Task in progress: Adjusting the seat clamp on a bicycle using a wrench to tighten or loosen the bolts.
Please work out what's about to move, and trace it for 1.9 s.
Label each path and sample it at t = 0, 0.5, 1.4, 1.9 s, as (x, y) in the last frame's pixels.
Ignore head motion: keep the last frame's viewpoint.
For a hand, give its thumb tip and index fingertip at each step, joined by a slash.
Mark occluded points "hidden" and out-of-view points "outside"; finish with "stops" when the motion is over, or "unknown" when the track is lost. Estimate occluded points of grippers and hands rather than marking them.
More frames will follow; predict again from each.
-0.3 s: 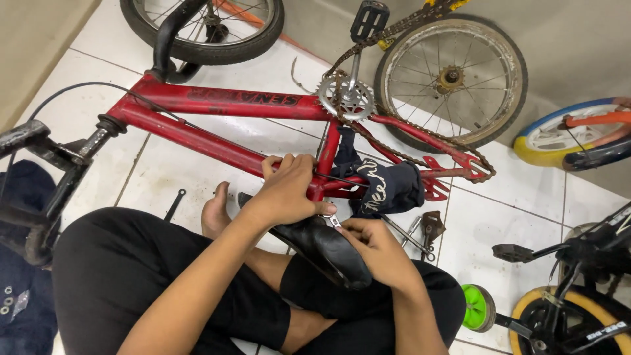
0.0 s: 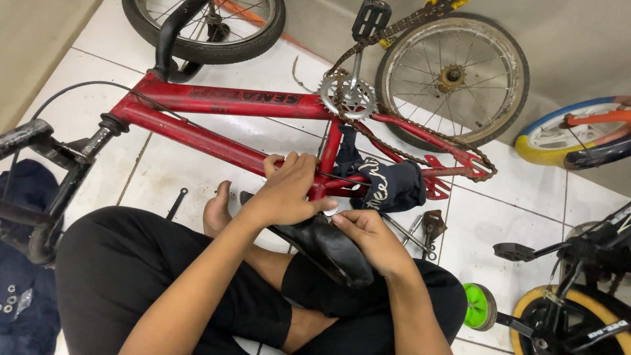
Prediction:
silver open-end wrench: (332, 214) (331, 209) (336, 207) (354, 208)
left hand: (336, 205)/(315, 170) (330, 188)/(316, 170) (322, 192)/(317, 170) (322, 189)/(315, 170)
right hand: (340, 219)/(334, 231) (331, 220)/(323, 224) (345, 219)/(337, 205) (361, 226)/(354, 209)

